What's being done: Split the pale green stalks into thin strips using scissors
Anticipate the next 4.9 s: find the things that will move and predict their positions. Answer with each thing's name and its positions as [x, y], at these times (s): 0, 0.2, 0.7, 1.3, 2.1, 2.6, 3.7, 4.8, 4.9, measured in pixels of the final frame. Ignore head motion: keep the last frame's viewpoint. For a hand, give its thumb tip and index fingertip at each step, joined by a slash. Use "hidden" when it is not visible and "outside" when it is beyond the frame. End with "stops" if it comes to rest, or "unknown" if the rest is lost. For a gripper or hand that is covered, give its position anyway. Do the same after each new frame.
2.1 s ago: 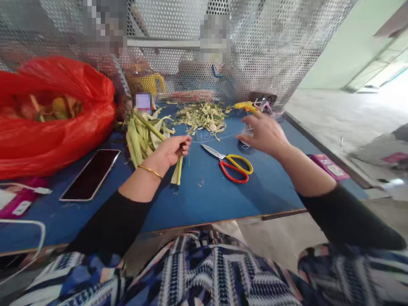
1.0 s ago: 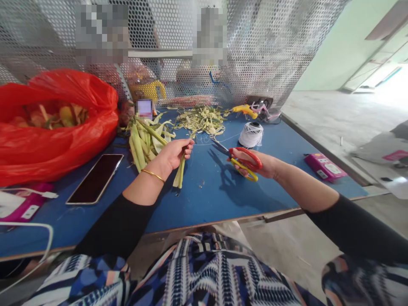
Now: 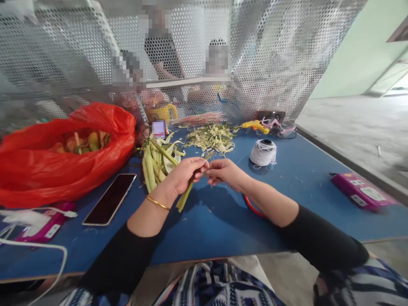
small bunch of pale green stalk strips: [189, 187] [192, 187] [194, 189] [213, 182] [199, 168] [209, 168] [200, 168] stops
left hand: [208, 162]/[208, 169] [208, 162]/[210, 167] [212, 164]/[213, 170] [217, 179]/[217, 189] [205, 162]/[208, 169] [215, 167]/[216, 174] [205, 161]/[207, 167] [207, 163]/[209, 172] [207, 162]/[209, 171]
right hand: [201, 173]/[204, 172] [211, 165]/[214, 169] [221, 156]/[221, 163] [217, 165]/[224, 169] [213, 173]/[213, 181] [216, 160]/[222, 167] [212, 172]/[216, 181] [212, 169]/[211, 177] [213, 168]/[214, 178]

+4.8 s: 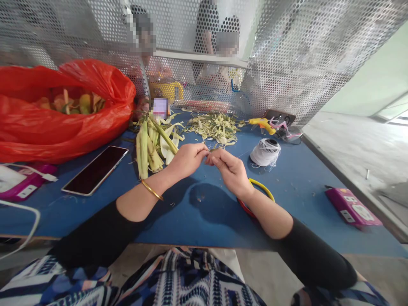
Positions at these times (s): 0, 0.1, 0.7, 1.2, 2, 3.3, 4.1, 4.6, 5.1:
small bunch of pale green stalk strips: [199, 157] [199, 157] [209, 173] [197, 155] [187, 169] [189, 181] [196, 180] [202, 182] [197, 185]
left hand: [207, 151]/[207, 161] [207, 151]/[207, 160] [211, 171]/[211, 181] [204, 149]/[206, 156] [207, 150]/[208, 158] [212, 156]/[209, 162] [208, 153]/[212, 151] [210, 154]/[215, 153] [209, 160]/[208, 157]
right hand: [212, 158]/[209, 167] [213, 158]/[211, 168] [220, 153]/[225, 164] [214, 155]/[213, 163] [219, 149]/[219, 156] [213, 156]/[213, 169] [211, 159]/[209, 160] [210, 161]/[210, 168] [212, 160]/[215, 163]

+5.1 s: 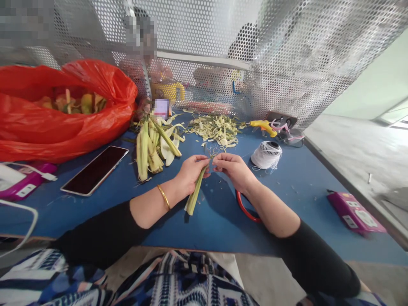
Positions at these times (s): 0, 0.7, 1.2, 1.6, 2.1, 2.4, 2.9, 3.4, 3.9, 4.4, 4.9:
small bunch of pale green stalk strips: [197, 187] [194, 192] [197, 199] [196, 197] [195, 204] [194, 206] [196, 206] [195, 208] [194, 208] [194, 206] [194, 204]
left hand: [209, 161]/[208, 159] [207, 166]/[207, 164] [208, 166]/[205, 169] [203, 167]/[204, 170] [199, 165]/[200, 167] [203, 169]/[202, 170] [208, 172]/[207, 174] [207, 176]/[209, 177] [211, 174]/[207, 177] [209, 171]/[207, 173] [208, 173]/[206, 169]
right hand: [212, 162]/[215, 165] [216, 166]/[215, 163] [212, 164]/[212, 169] [213, 167]/[214, 172] [209, 176]/[207, 182] [207, 174]/[205, 179] [208, 169]/[210, 173] [206, 164]/[211, 170] [206, 161]/[206, 166] [209, 174]/[211, 173] [209, 176]/[211, 178]

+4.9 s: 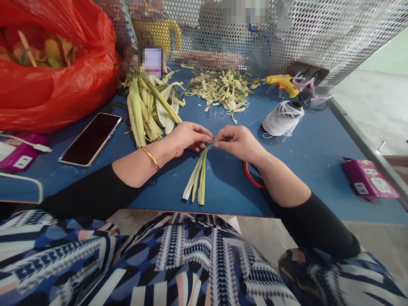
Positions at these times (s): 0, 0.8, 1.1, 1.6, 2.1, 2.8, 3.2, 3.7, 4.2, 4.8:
small bunch of pale green stalk strips: [199, 173] [197, 171] [193, 172] [194, 170] [195, 165] [195, 162] [197, 162] [195, 166] [191, 173] [191, 172]
left hand: [213, 142]/[211, 138] [204, 137]/[208, 139] [206, 136]/[204, 139] [210, 135]/[208, 139] [209, 133]/[208, 136] [204, 132]/[200, 133] [210, 128]/[202, 130] [207, 134]/[204, 135] [215, 139]/[208, 136] [215, 141]/[212, 141]
right hand: [214, 145]/[217, 147] [216, 140]/[212, 136] [217, 141]/[210, 137] [213, 140]/[211, 138] [217, 137]/[217, 139] [213, 138]/[214, 139] [213, 140]/[216, 141] [220, 145]/[217, 145] [213, 138]/[215, 139] [210, 137]/[212, 139]

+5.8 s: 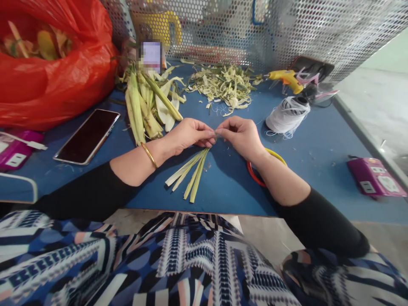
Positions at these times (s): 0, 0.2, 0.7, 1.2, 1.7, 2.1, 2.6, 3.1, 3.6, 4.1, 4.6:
small bunch of pale green stalk strips: [193, 168] [193, 168] [193, 168] [194, 167] [192, 168] [188, 165] [191, 165] [194, 159] [187, 164] [197, 165] [197, 161]
left hand: [220, 135]/[215, 137] [218, 133]/[215, 136] [218, 134]/[213, 134] [215, 137]/[212, 133] [210, 135]/[213, 133] [210, 133]/[211, 135] [212, 130]/[214, 134] [208, 126]/[207, 129] [203, 128]/[203, 132] [210, 124]/[207, 127] [214, 122]/[209, 127]
right hand: [216, 131]/[219, 134] [218, 130]/[220, 134] [217, 131]/[219, 135] [217, 133]/[214, 130] [218, 138]/[211, 127] [216, 136]/[212, 128] [215, 137]/[211, 137] [220, 129]/[222, 132] [211, 136]/[212, 138] [212, 132]/[217, 137] [213, 133]/[218, 140]

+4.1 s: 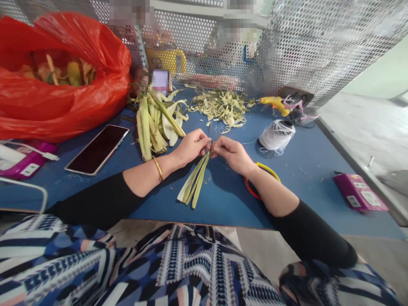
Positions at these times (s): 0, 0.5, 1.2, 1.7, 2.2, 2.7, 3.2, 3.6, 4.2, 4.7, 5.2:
scissors with red and yellow handles: [256, 175] [256, 175] [256, 175] [256, 175] [251, 169] [257, 167] [239, 173] [235, 167] [235, 160] [225, 173] [224, 170]
small bunch of pale green stalk strips: [198, 177] [198, 174] [199, 154] [193, 155] [188, 143] [182, 135] [187, 127] [189, 127] [187, 129] [190, 152] [195, 150]
left hand: [210, 140]/[207, 143] [214, 139]/[209, 143] [230, 133]/[225, 139] [222, 127]/[213, 134] [214, 120]/[207, 125] [207, 114]/[195, 126] [202, 114]/[198, 126] [203, 118]/[203, 125] [204, 117]/[199, 125] [217, 123]/[201, 126] [206, 118]/[210, 123]
right hand: [212, 148]/[216, 152] [212, 149]/[217, 155] [234, 132]/[234, 136] [223, 144]/[223, 147] [257, 177]/[256, 170] [246, 172]/[239, 159] [258, 153]/[222, 166] [247, 143]/[217, 161] [238, 140]/[217, 155] [218, 157]/[222, 159] [224, 122]/[225, 123]

